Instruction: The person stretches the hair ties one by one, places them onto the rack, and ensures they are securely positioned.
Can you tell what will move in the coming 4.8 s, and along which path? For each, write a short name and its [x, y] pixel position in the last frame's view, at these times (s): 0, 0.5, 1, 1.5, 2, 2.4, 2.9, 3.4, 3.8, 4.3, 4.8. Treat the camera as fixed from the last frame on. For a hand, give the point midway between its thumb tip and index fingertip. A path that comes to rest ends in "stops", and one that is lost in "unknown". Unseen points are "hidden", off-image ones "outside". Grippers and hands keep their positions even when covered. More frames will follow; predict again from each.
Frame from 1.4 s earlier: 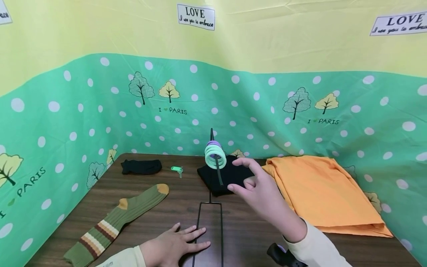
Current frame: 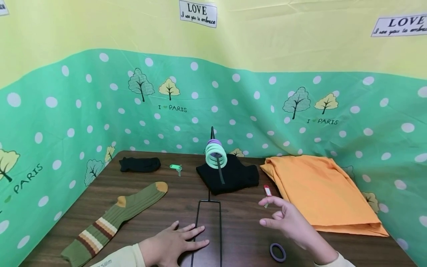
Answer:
purple hair tie: [278, 253] [278, 253] [278, 253] [277, 252] [276, 252] [267, 246] [253, 246] [242, 234] [230, 207] [220, 173] [217, 161]
right hand: [267, 214] [278, 233] [285, 252] [286, 255] [285, 257] [275, 252] [261, 249] [252, 238] [240, 212] [230, 178] [224, 168]

